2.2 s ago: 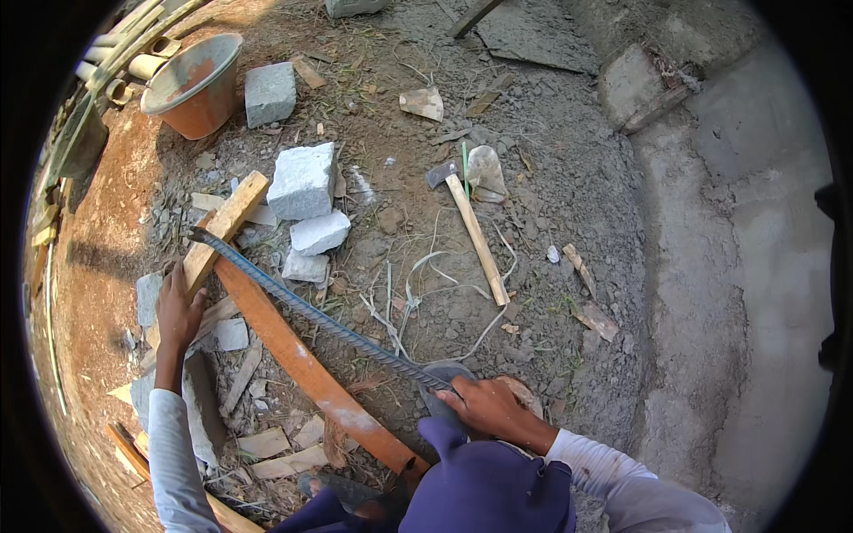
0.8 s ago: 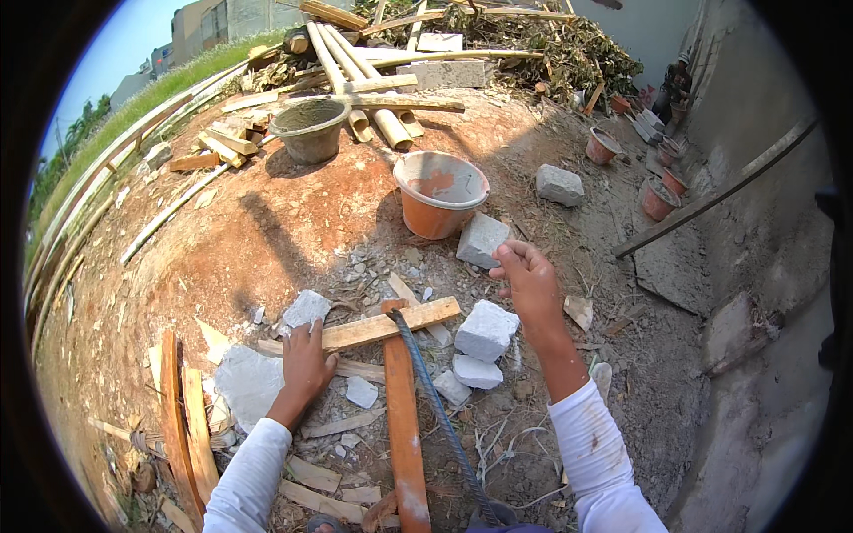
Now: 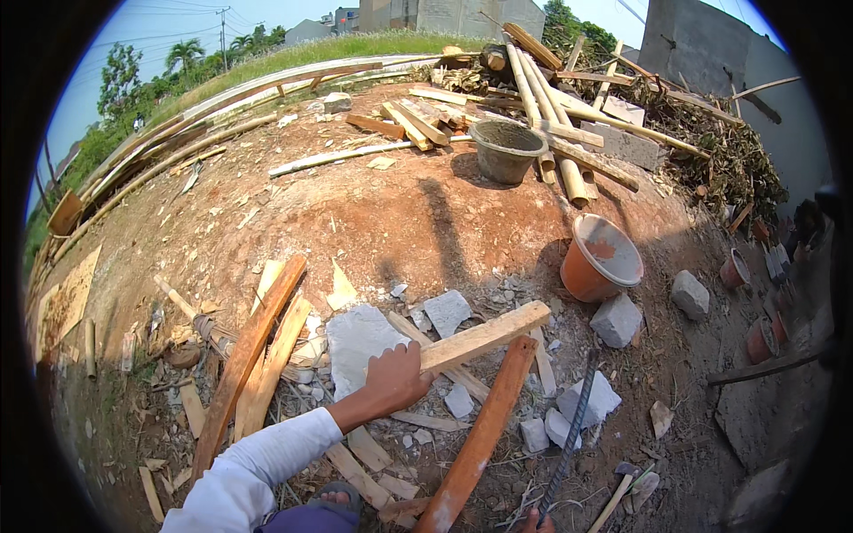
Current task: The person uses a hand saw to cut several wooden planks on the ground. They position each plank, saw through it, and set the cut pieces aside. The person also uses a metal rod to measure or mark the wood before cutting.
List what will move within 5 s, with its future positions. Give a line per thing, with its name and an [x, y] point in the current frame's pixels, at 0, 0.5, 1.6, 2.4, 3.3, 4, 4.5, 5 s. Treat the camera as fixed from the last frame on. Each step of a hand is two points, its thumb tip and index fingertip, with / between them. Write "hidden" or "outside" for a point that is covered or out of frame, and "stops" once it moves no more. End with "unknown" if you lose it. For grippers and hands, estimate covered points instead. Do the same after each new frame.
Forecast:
ribbed steel crowbar: [570, 440] [524, 437] stops
short pale wooden plank: [473, 342] [402, 320] [394, 119] stops
long orange plank with white stain: [482, 440] [482, 440] [482, 440] [474, 450] [523, 452] [577, 412] [553, 399] [489, 392]
long reddish-brown plank: [244, 360] [244, 360] [242, 359] [254, 327] [472, 367] [458, 407] [443, 430] [443, 430]
rusty nail: hidden hidden hidden [270, 219] [501, 208] hidden hidden hidden
left hand: [430, 378]/[415, 357] [402, 364]/[386, 353] [242, 383]/[221, 376] [254, 357]/[248, 349] [494, 345]/[472, 341] [479, 405]/[455, 388] [438, 390]/[425, 370] [496, 455]/[470, 428]
right hand: [531, 512]/[530, 511] [506, 505]/[504, 509] [513, 503]/[515, 506] [438, 512]/[485, 489] [473, 519]/[512, 498] [520, 516]/[562, 491] [512, 511]/[553, 481] [464, 498]/[509, 454]

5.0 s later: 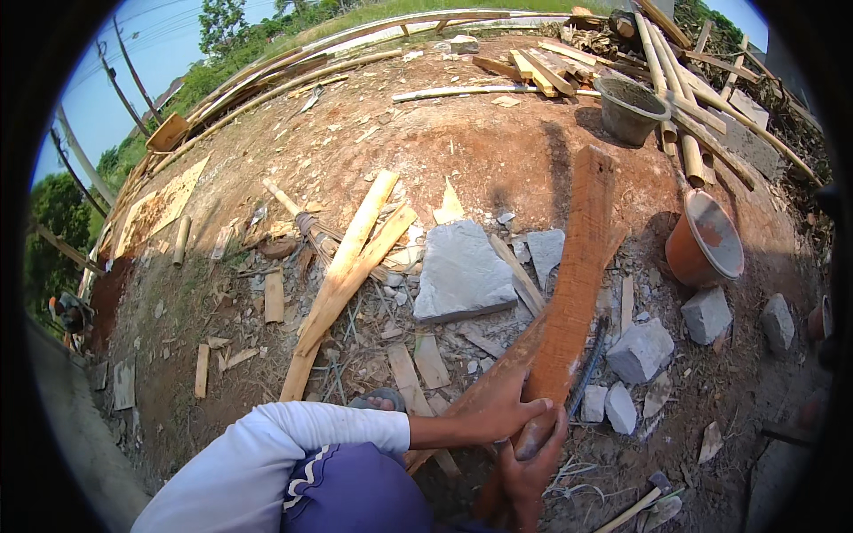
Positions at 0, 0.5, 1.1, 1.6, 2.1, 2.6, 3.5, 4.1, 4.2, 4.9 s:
short pale wooden plank: [521, 64] [521, 64] [521, 64] [521, 64] [521, 64] [513, 81] [641, 327] [555, 387] [559, 388] [580, 338]
long orange plank with white stain: [566, 333] [612, 276] [571, 135] [545, 59] [523, 51] [519, 70] stops
long reddish-brown plank: [500, 373] [500, 373] [500, 373] [500, 373] [500, 373] [500, 373] [500, 373] [525, 346] [522, 352] [540, 396]
left hand: [551, 403]/[537, 369] [616, 330]/[605, 308] [531, 124]/[523, 127] [469, 125]/[459, 116] [470, 130]/[459, 122] [465, 127]/[453, 117] [532, 248]/[531, 239] [508, 377]/[483, 340] [506, 382]/[481, 351] [533, 322]/[531, 280]
right hand: [502, 441]/[563, 409] [548, 446]/[601, 428] [580, 229]/[612, 219] [561, 93]/[578, 88] [523, 73]/[533, 66] [513, 86]/[523, 95] [615, 414]/[619, 401] [508, 447]/[514, 432] [518, 451]/[518, 434] [562, 446]/[591, 421]

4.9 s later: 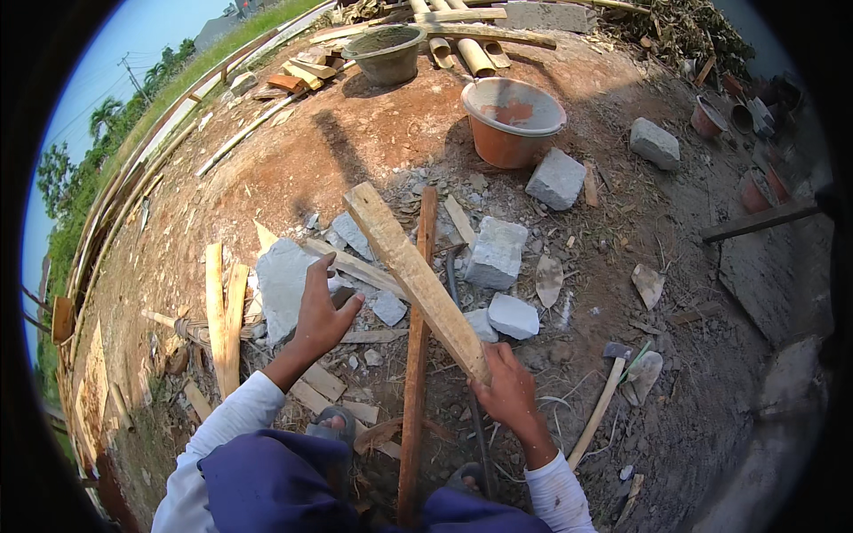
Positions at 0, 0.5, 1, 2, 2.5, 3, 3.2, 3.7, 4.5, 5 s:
short pale wooden plank: [420, 282] [410, 290] [403, 290] [428, 295] [439, 298] [446, 300] [451, 299] [447, 299] [419, 289] [443, 297]
long reddish-brown plank: [417, 353] [418, 346] [413, 346] [391, 333] stops
large white concrete chunk: [496, 253] [496, 253] [496, 253] [496, 253] [496, 253] [515, 252] [579, 266] [666, 399] [416, 343] [165, 106]
left hand: [360, 298]/[337, 265] [422, 410]/[421, 393] [403, 411]/[409, 395] [383, 301]/[382, 258] [390, 299]/[389, 266] [388, 298]/[387, 267] [384, 299]/[386, 266] [383, 297]/[385, 265] [399, 298]/[400, 266] [402, 301]/[401, 268]
right hand: [471, 384]/[484, 346] [488, 353]/[492, 317] [488, 341]/[490, 306] [510, 347]/[514, 319] [489, 275]/[539, 253] [513, 243]/[567, 238] [584, 253]/[619, 259] [684, 392]/[684, 400] [390, 347]/[433, 301] [348, 174]/[360, 152]

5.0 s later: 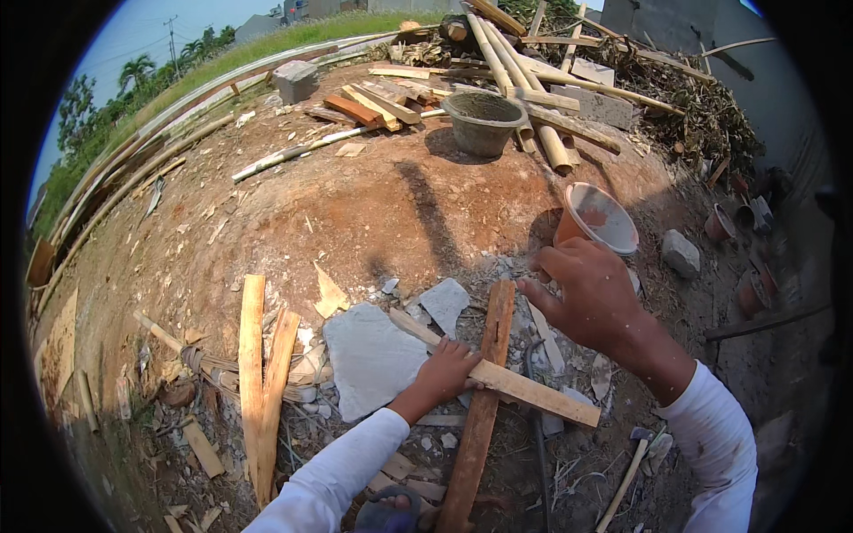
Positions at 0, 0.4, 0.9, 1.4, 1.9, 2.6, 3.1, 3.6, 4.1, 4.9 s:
ribbed steel crowbar: [540, 446] [540, 446] [546, 463] [585, 458] [617, 449] [621, 452] stops
short pale wooden plank: [517, 386] [517, 388] [528, 383] [546, 367] [577, 358] [542, 367] [543, 363] [527, 364] [545, 360] [545, 362]
large white concrete chunk: [296, 83] [292, 116] stops
flat white concrete chunk: [576, 400] [576, 400] [576, 400] [576, 400] [576, 400] [576, 400] [575, 404] [590, 378] hidden hidden
small grey-white concrete chunk: [552, 424] [552, 424] [552, 424] [552, 424] [552, 424] [552, 424] [552, 424] [552, 424] [552, 418] [454, 105]
left hand: [478, 387]/[480, 354] [472, 387]/[475, 352] [484, 381]/[481, 348] [506, 369]/[496, 342] [538, 370]/[527, 344] [506, 371]/[498, 345] [505, 376]/[490, 356] stops
right hand: [537, 285]/[551, 265] [573, 489]/[588, 487] [532, 520]/[541, 526] outside [584, 532]/outside [583, 523]/[602, 518] [581, 425]/[586, 408] [592, 363]/[599, 344] [555, 425]/[576, 409] [625, 248]/[649, 192]

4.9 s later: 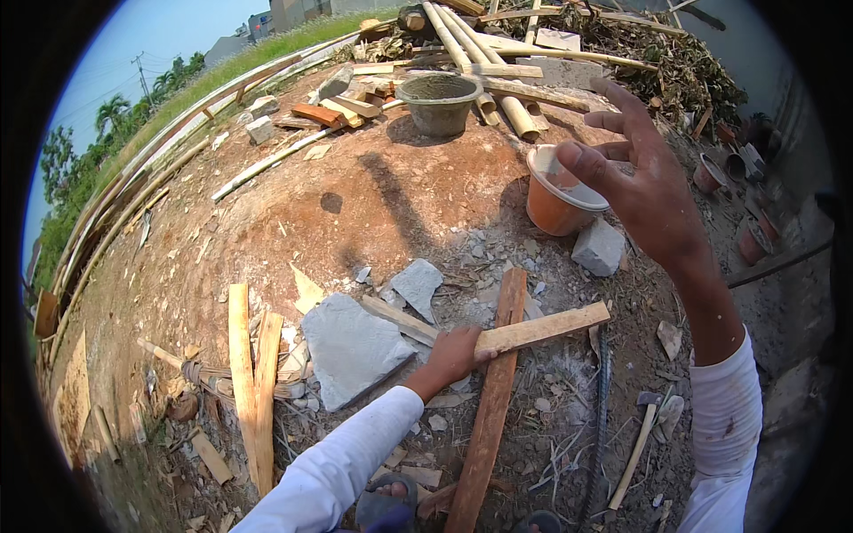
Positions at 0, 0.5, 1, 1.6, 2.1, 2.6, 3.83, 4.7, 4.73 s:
ribbed steel crowbar: [601, 426] [600, 423] [611, 439] [691, 411] [675, 424] [666, 400] [654, 404] [638, 451] [637, 450]
short pale wooden plank: [530, 332] [526, 334] [520, 338] [522, 338] [515, 334] [508, 338] stops
left hand: [494, 354]/[478, 337] [496, 355]/[480, 335] [483, 350]/[475, 325] [482, 355]/[473, 332] [477, 345]/[474, 327] [471, 348]/[469, 329] [469, 348]/[467, 331] [473, 353]/[472, 335] [474, 353]/[472, 335]
right hand: [560, 187]/[587, 127] [578, 505]/[602, 491] [603, 512]/[610, 512] [692, 530]/outside [734, 477]/[747, 463] [732, 439]/[747, 422] [718, 452]/[735, 437] [697, 517]/[685, 503] [698, 513]/[682, 506]

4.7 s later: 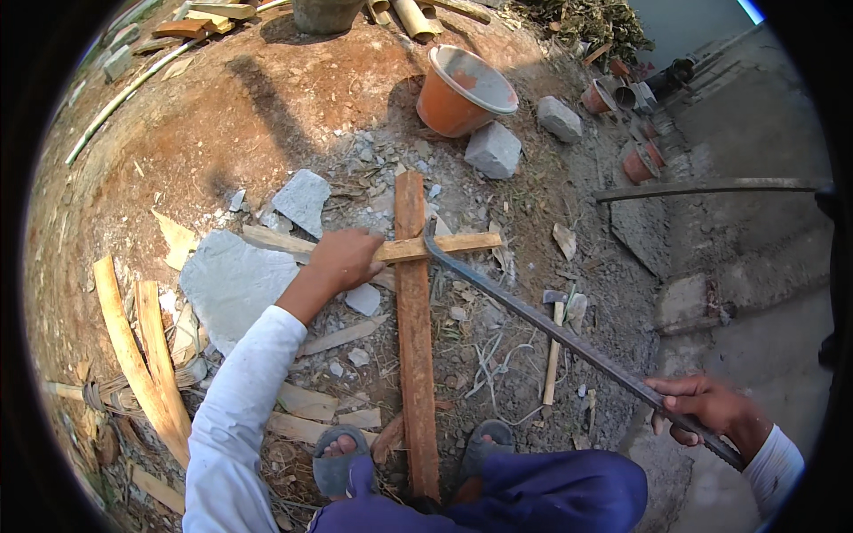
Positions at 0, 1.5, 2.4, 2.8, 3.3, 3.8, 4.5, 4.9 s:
ribbed steel crowbar: [580, 346] [548, 342] [484, 360] [461, 352] [456, 347] [442, 356] [489, 342] [508, 343]
rusty nail: hidden hidden hidden hidden [426, 230] [499, 85] hidden hidden
left hand: [379, 267]/[372, 246] [378, 265]/[370, 248] [370, 268]/[362, 249] [382, 280]/[362, 259] [414, 235]/[416, 230] [489, 95]/[486, 92] [399, 278]/[385, 241] [391, 263]/[381, 243]
right hand: [667, 399]/[644, 394] [633, 424]/[655, 437] [546, 478]/[564, 481] [503, 464]/[518, 469] [498, 456]/[512, 457] [492, 458]/[501, 457] [518, 451]/[521, 458] [528, 421]/[535, 419]

